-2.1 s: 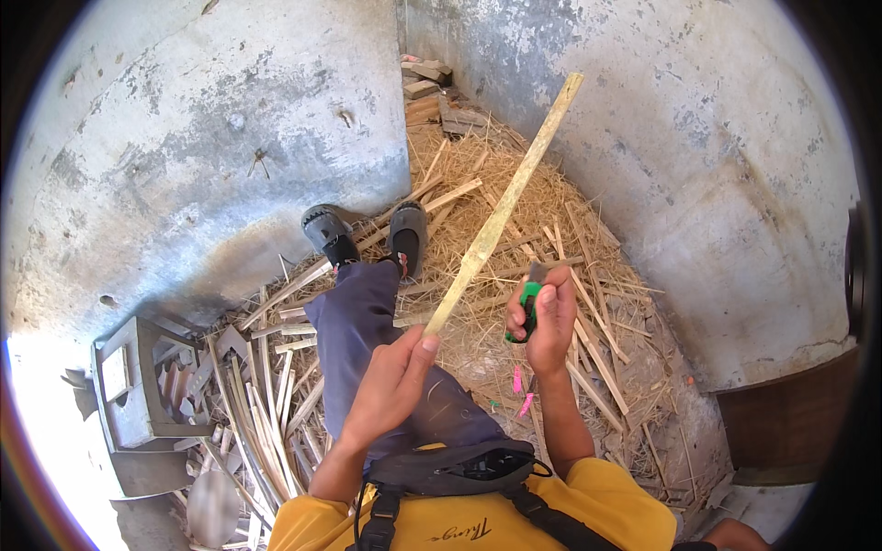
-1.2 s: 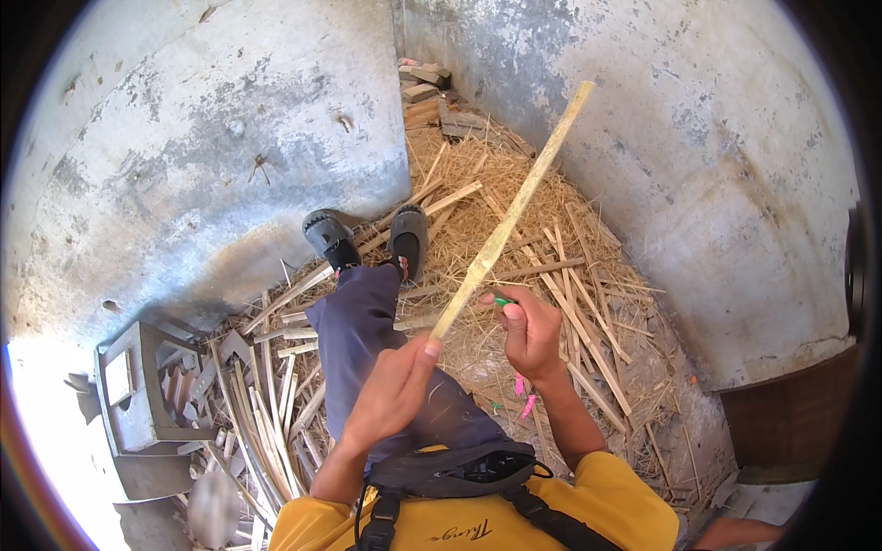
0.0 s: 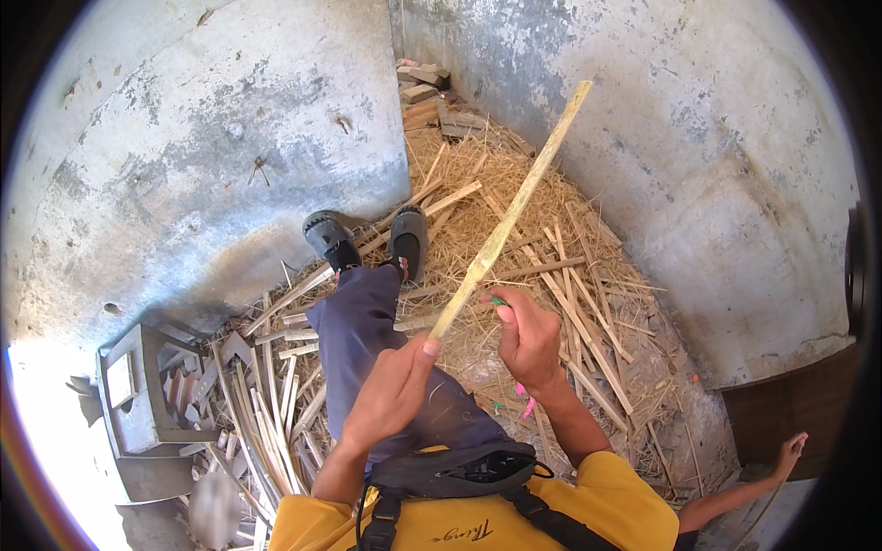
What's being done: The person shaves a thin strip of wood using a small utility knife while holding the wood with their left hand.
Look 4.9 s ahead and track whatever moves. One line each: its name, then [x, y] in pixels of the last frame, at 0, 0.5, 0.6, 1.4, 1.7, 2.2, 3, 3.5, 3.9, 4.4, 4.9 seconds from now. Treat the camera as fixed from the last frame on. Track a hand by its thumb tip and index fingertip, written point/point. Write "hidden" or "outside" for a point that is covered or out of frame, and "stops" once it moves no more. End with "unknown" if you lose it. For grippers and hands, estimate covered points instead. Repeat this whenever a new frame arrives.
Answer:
green utility knife: [498, 302] [491, 298] [493, 296] [484, 283] [484, 299] [509, 300] [503, 301] [507, 301] [507, 300] [505, 300] [497, 291]
left hand: [431, 341]/[434, 357] [434, 337]/[435, 353] [438, 338]/[437, 350] [438, 337]/[434, 348] [441, 334]/[436, 362] [435, 331]/[451, 363] [436, 337]/[435, 359] [440, 337]/[436, 359] [440, 336]/[436, 357] [438, 335]/[437, 355] [445, 334]/[437, 340]
right hand: [496, 303]/[491, 292] [489, 301]/[487, 288] [489, 300]/[487, 288] [480, 291]/[476, 288] [490, 288]/[466, 301] [509, 305]/[502, 288] [498, 304]/[492, 286] [500, 306]/[496, 288] [499, 305]/[496, 288] [499, 303]/[494, 287] [492, 298]/[494, 289]

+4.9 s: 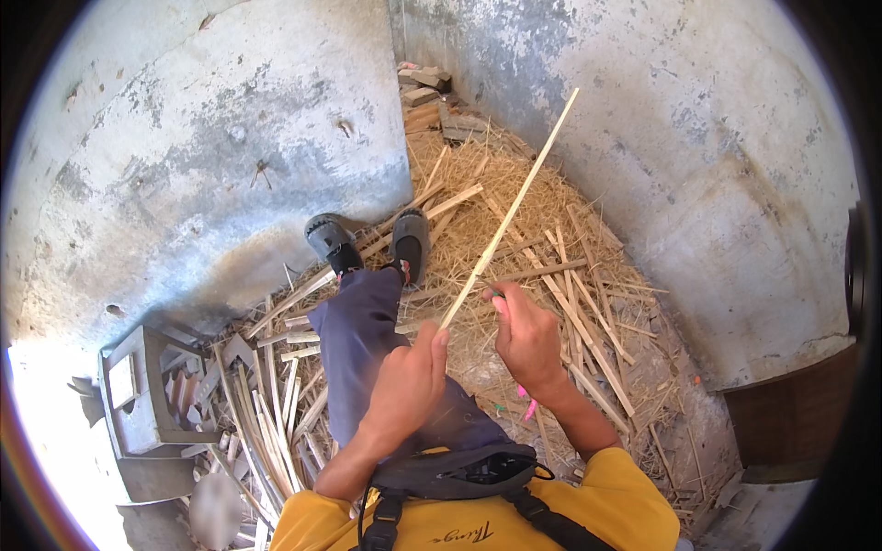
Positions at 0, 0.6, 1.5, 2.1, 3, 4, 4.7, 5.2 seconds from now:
thin pale wood strip: [491, 248] [478, 239] [470, 235] [486, 237] [481, 236] [484, 231] [478, 239] [475, 243]
green utility knife: [496, 293] [482, 286] [481, 296] [483, 275] [475, 272] [511, 301] [472, 305] [494, 304]
left hand: [445, 336]/[437, 342] [440, 331]/[429, 339] [424, 321]/[415, 330] [433, 325]/[425, 334] [430, 324]/[419, 333] [429, 321]/[441, 347] [426, 333]/[431, 353] [424, 339]/[428, 357]
right hand: [492, 300]/[493, 291] [476, 298]/[494, 302] [477, 277]/[472, 304] [481, 286]/[484, 281] [477, 280]/[474, 291] [490, 302]/[495, 284] [463, 318]/[471, 300] [465, 317]/[471, 296]

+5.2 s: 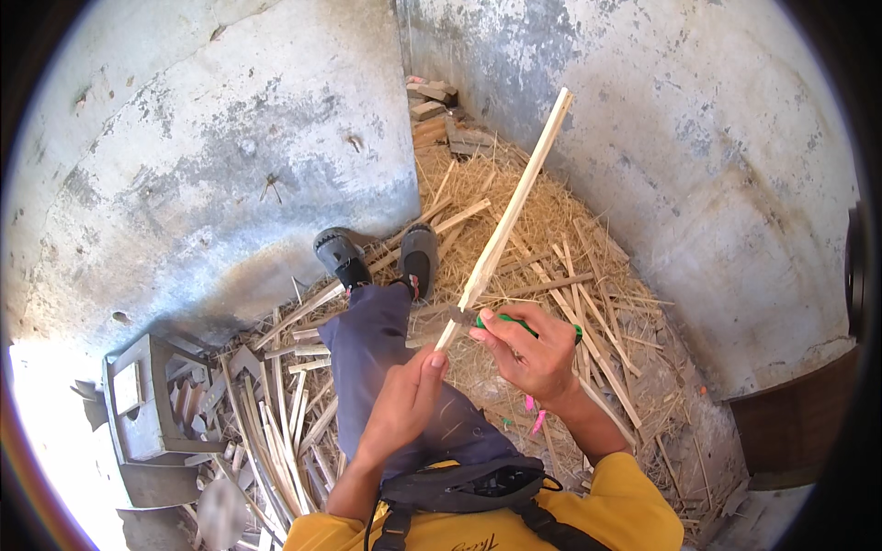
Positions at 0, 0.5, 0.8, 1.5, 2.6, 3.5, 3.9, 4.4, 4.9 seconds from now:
thin pale wood strip: [488, 260] [484, 260] [481, 268] [474, 270] [474, 267] [478, 274] [485, 272] [481, 280] [493, 275]
green utility knife: [507, 321] [511, 316] [511, 317] [489, 312] [483, 311] [477, 308] [488, 313] [501, 322] [513, 330]
right hand: [479, 334]/[484, 313] [477, 325]/[485, 306] [479, 331]/[480, 312] [481, 323]/[483, 306] [479, 321]/[488, 311] [476, 320]/[481, 307] [480, 324]/[494, 317] [482, 326]/[498, 323] [499, 312]/[499, 336]

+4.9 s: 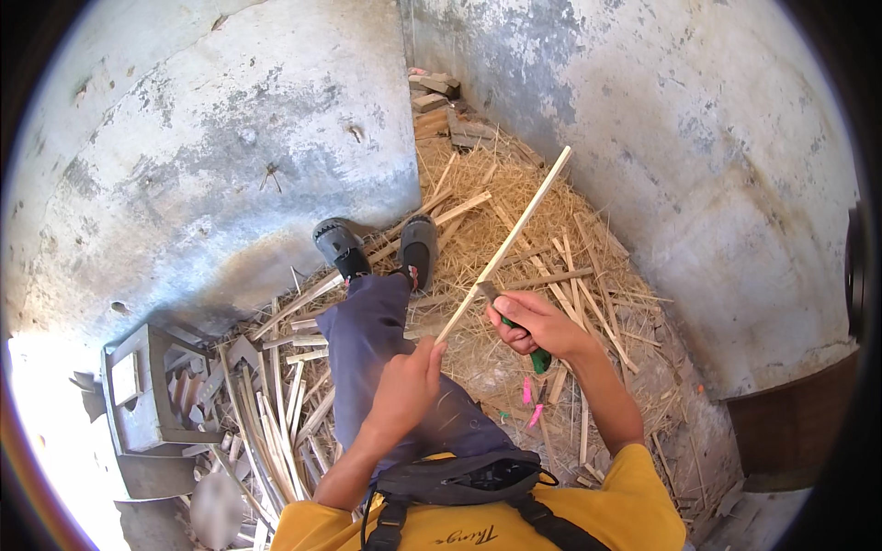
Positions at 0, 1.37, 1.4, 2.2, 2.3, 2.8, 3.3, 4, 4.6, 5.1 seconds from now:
thin pale wood strip: [492, 266] [482, 262] [483, 263] [509, 259] [509, 260] [506, 264] [506, 262] [518, 257] [491, 262] [490, 256]
green utility knife: [511, 321] [476, 295] [477, 295] [525, 291] [525, 292] [523, 295] [523, 294] [538, 283] [503, 305] [519, 301]
left hand: [439, 347]/[432, 355] [438, 347]/[426, 354] [437, 347]/[425, 354] [448, 345]/[459, 361] [448, 335]/[453, 331] [470, 310]/[465, 298] [466, 303]/[461, 298] [445, 356]/[462, 381] [436, 354]/[435, 376] [431, 362]/[424, 377]
right hand: [497, 302]/[497, 327] [476, 313]/[486, 311] [476, 312]/[484, 311] [495, 285]/[490, 278] [496, 285]/[492, 277] [491, 291]/[491, 285] [489, 290]/[490, 285] [507, 277]/[508, 260] [496, 317]/[504, 301] [496, 311]/[501, 294]

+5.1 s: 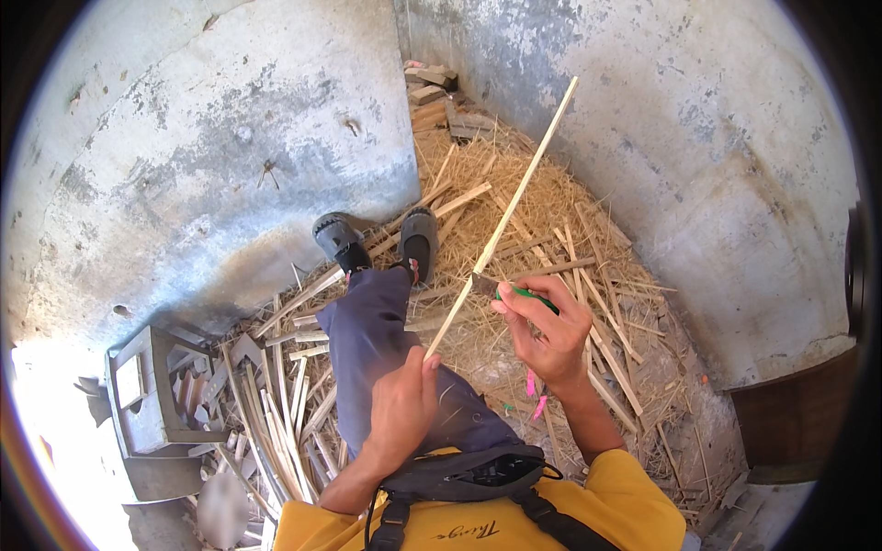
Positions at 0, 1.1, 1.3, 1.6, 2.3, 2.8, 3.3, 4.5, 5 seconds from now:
thin pale wood strip: [489, 248] [490, 244] [491, 249] [490, 248] [486, 233] [492, 234] [496, 234] [504, 240] [520, 235]
green utility knife: [520, 293] [509, 286] [505, 292] [507, 293] [529, 293] [520, 302] [519, 285] [523, 300] [556, 232]
left hand: [432, 356]/[425, 372] [436, 354]/[432, 371] [438, 357]/[436, 378] [436, 355]/[432, 371] [432, 340]/[440, 358] [427, 348]/[435, 352] [438, 356]/[446, 366] [433, 331]/[458, 358] [397, 372]/[413, 341]
right hand: [496, 304]/[501, 286] [498, 298]/[503, 285] [501, 300]/[506, 289] [501, 300]/[505, 286] [517, 286]/[523, 276] [492, 301]/[501, 286] [495, 292]/[504, 279] [516, 282]/[505, 269] [545, 192]/[539, 193]

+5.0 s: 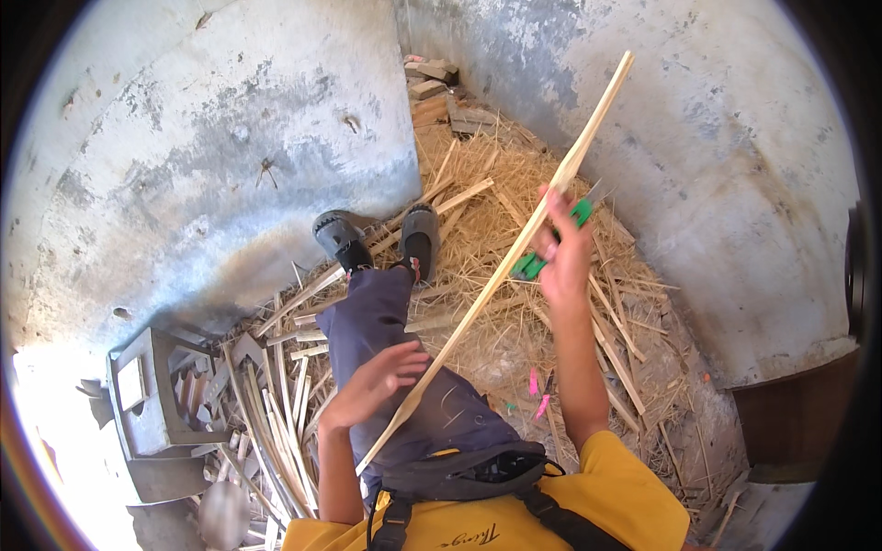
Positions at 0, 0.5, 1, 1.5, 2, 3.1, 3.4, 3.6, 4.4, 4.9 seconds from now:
thin pale wood strip: [525, 237] [522, 195] [494, 184] [521, 180] [513, 201] [518, 201] [527, 200] [519, 195] [509, 178] [504, 178]
green utility knife: [562, 234] [592, 167] [497, 310] [501, 311] [557, 225] [514, 263] [517, 266] [516, 275] [482, 327] [496, 311]
left hand: [400, 377]/[416, 344] [408, 374]/[414, 386] [408, 362]/[419, 385] [414, 387]/[416, 406] [405, 413]/[404, 431] [386, 403]/[390, 402] [413, 357]/[417, 357] [417, 343]/[422, 358] [452, 357]/[449, 340] [432, 356]/[434, 350]
right hand: [551, 193]/[544, 194] [596, 122]/[582, 126] [475, 314]/[487, 302] [472, 323]/[482, 308] [534, 213]/[545, 211] [481, 248]/[471, 239] [481, 252]/[471, 243] [510, 270]/[500, 237] [449, 344]/[460, 328] [459, 325]/[471, 309]

